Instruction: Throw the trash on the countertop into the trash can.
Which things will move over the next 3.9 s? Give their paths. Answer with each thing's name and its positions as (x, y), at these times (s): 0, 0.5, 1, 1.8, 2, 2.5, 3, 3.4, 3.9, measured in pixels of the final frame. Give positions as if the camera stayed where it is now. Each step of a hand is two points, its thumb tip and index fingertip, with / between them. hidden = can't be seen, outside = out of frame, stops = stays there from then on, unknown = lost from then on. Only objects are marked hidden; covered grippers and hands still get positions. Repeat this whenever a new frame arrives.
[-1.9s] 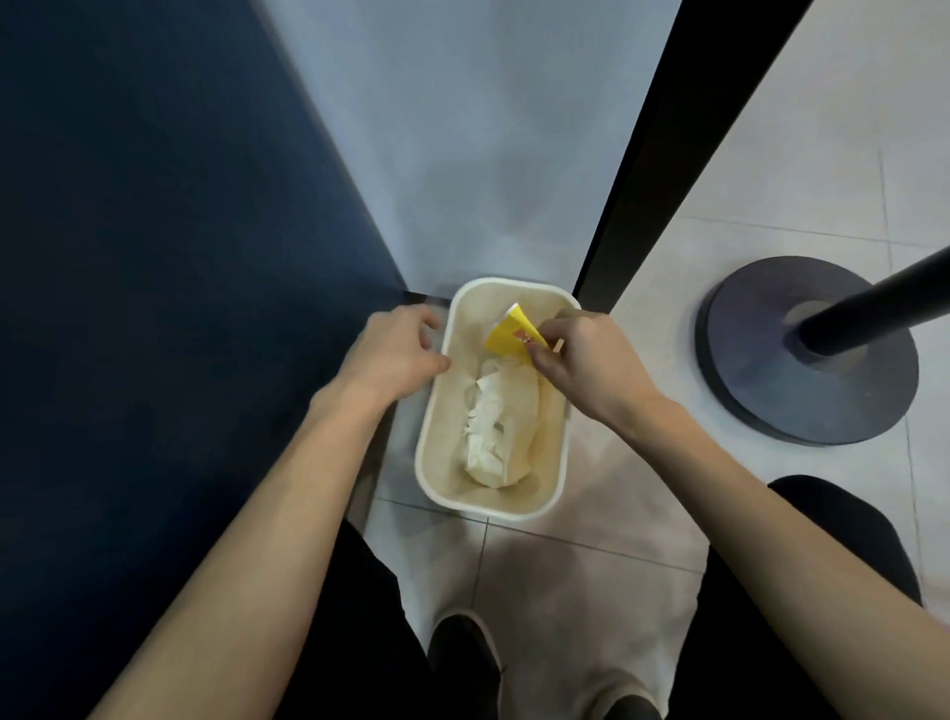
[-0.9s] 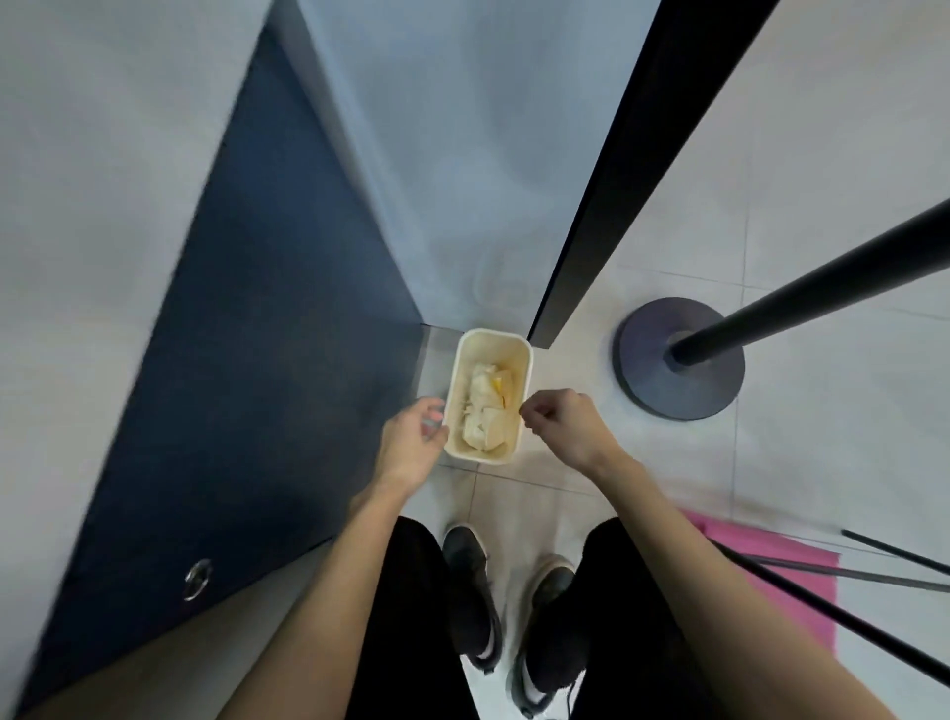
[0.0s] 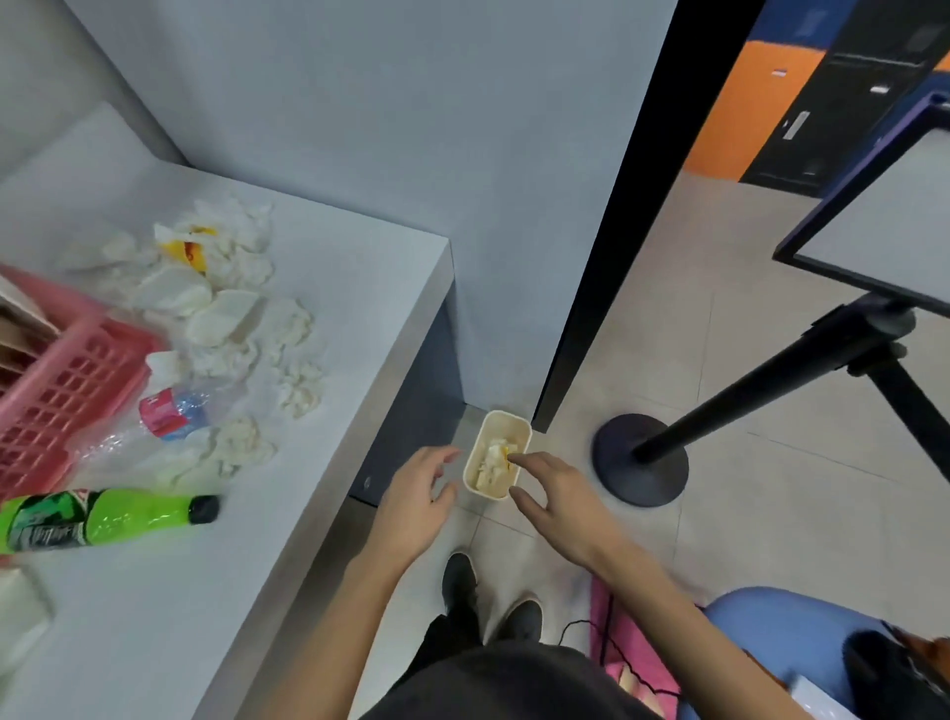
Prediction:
left hand: (452, 482)/(460, 448) (272, 600)/(285, 562) outside outside outside outside outside outside outside
right hand: (513, 487)/(509, 456) (318, 570)/(303, 551) outside outside outside outside outside outside outside

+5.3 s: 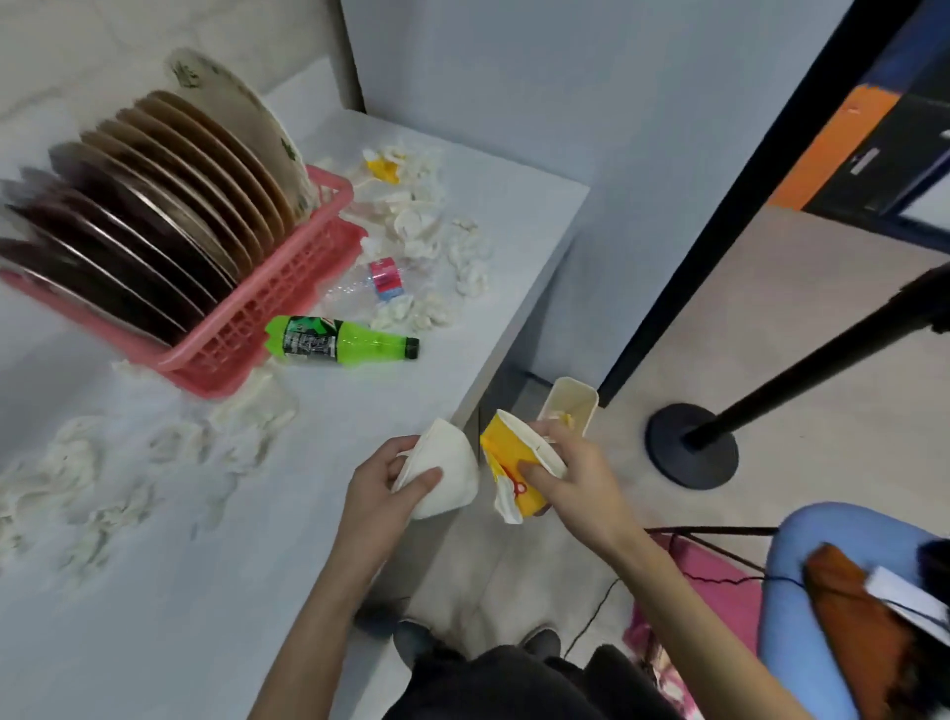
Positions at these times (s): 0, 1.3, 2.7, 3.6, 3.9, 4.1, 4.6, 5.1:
crushed yellow and red paper cup: (518, 465) (622, 415) (565, 418) (565, 418) (565, 418) (565, 418) hidden hidden
flattened white paper cup: (441, 468) (574, 413) (555, 433) (555, 433) (555, 433) hidden hidden hidden
left hand: (437, 476)/(429, 444) (585, 391)/(585, 386) (558, 413)/(565, 403) (588, 264)/(596, 244) (485, 254)/(489, 228) (380, 298)/(384, 268) (7, 535)/(15, 500) outside
right hand: (523, 466)/(514, 441) (630, 392)/(636, 388) (590, 402)/(589, 404) (611, 270)/(597, 264) (513, 235)/(498, 236) (406, 261)/(396, 268) (68, 448)/(77, 463) (4, 485)/(23, 496)

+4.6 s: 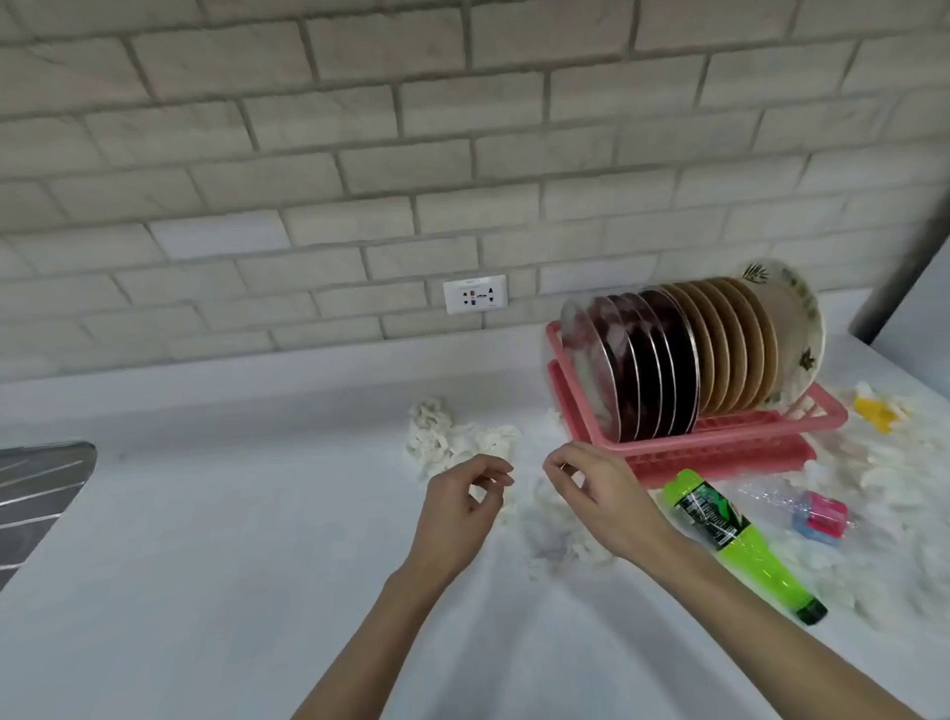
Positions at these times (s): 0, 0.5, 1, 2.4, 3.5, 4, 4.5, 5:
small white tissue wad: (430, 414) (430, 414) (419, 407) (440, 456) (462, 533) (485, 559) (596, 624) outside
crumpled white tissue: (497, 509) (497, 509) (497, 509) (499, 498) (490, 526) (541, 584) (704, 667) hidden
left hand: (491, 491)/(514, 479) (405, 459)/(423, 449) (411, 406)/(418, 403) (436, 446)/(446, 455) (473, 514)/(480, 519) (498, 540)/(506, 553) (639, 614)/(619, 646) outside
right hand: (552, 472)/(548, 484) (488, 451)/(488, 463) (486, 445)/(483, 449) (498, 496)/(491, 496) (497, 495)/(516, 544) (529, 554)/(516, 569) (665, 616)/(677, 694) outside

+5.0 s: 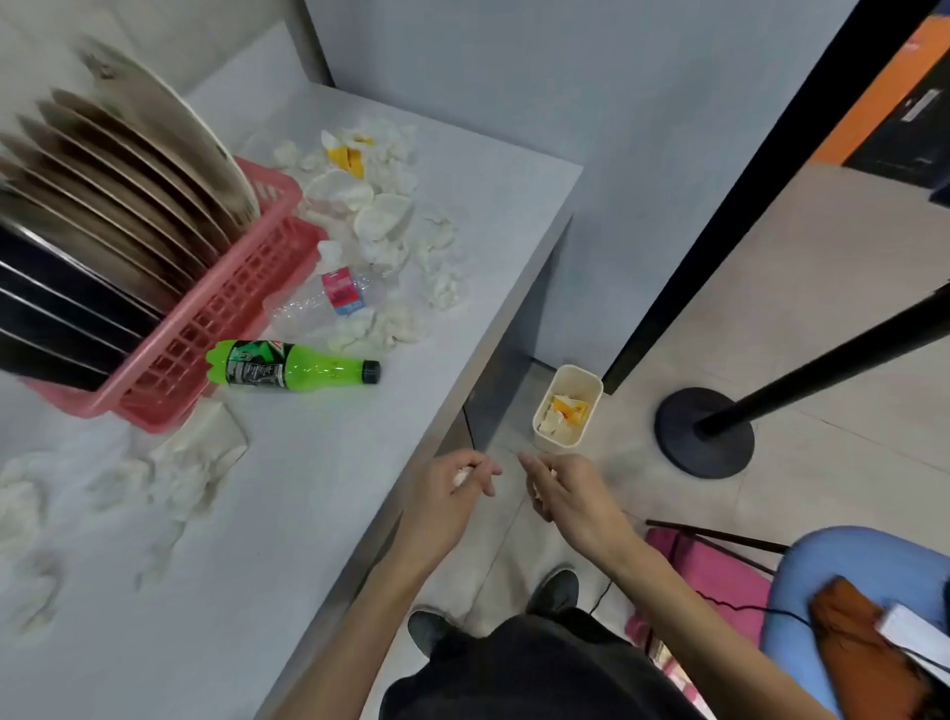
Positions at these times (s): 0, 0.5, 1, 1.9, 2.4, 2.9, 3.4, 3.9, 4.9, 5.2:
small white tissue wad: (463, 475) (563, 417) hidden hidden hidden hidden hidden hidden hidden hidden
left hand: (490, 462)/(501, 481) (594, 401)/(563, 434) (594, 363)/(583, 386) (563, 421)/(566, 409) (553, 422)/(559, 412) (560, 418)/(566, 410) (564, 435)/(574, 421) (555, 483)/(558, 457) outside (66, 707)/(51, 672)
right hand: (519, 447)/(535, 501) (611, 416)/(623, 447) (621, 365)/(619, 396) (583, 411)/(581, 409) (580, 409)/(576, 393) (587, 416)/(583, 406) (598, 431)/(589, 413) (586, 476)/(571, 460) (204, 663)/(191, 645) (152, 655)/(146, 626)

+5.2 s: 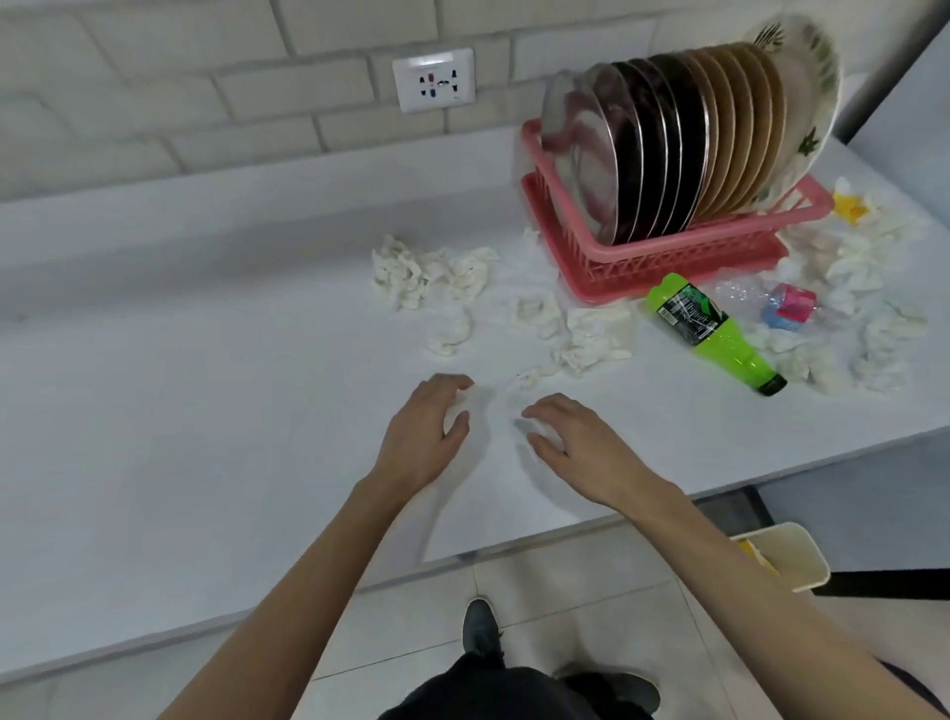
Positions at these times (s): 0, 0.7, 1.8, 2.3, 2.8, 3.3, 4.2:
twisted white tissue scrap: (450, 333) hidden (485, 406) (501, 415) (537, 432) hidden hidden
left hand: (461, 412)/(468, 385) (464, 359)/(465, 366) (510, 395)/(495, 416) (514, 408)/(514, 428) (576, 426)/(549, 456) (718, 469)/(711, 484) outside
right hand: (531, 431)/(523, 410) (552, 388)/(540, 367) (555, 464)/(554, 439) (566, 455)/(569, 433) (578, 435)/(592, 463) (765, 491)/(811, 550) outside

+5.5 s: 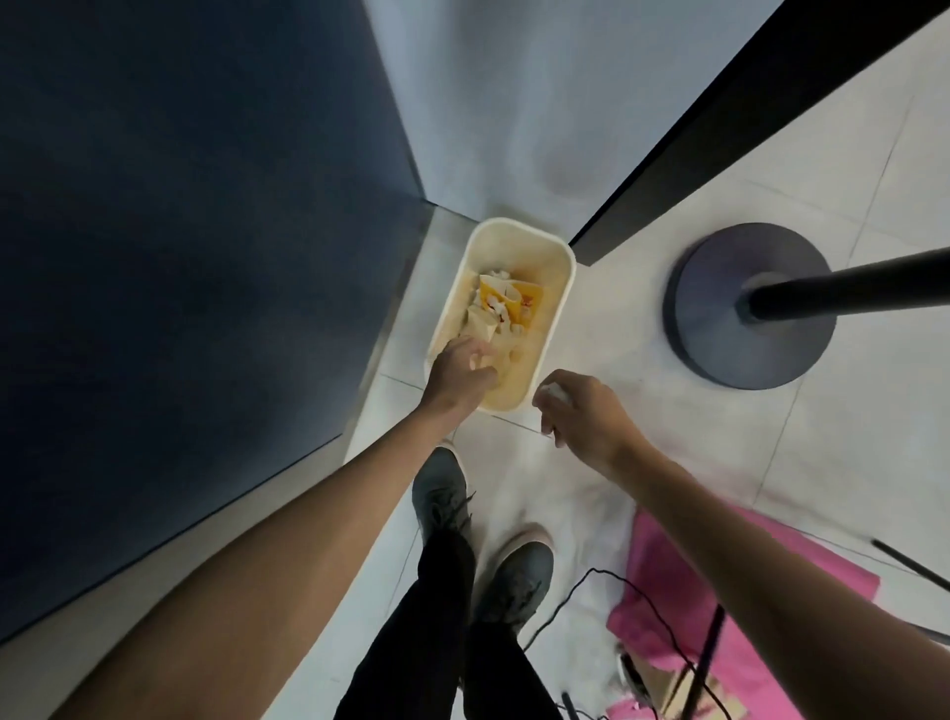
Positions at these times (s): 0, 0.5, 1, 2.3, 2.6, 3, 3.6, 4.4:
thin white tissue scrap: (552, 392) (511, 362) hidden hidden hidden hidden hidden hidden
left hand: (490, 376)/(499, 355) (464, 401)/(424, 335) (464, 404)/(419, 353) unknown
right hand: (546, 395)/(537, 409) (501, 364)/(496, 364) (558, 377)/(524, 379) unknown

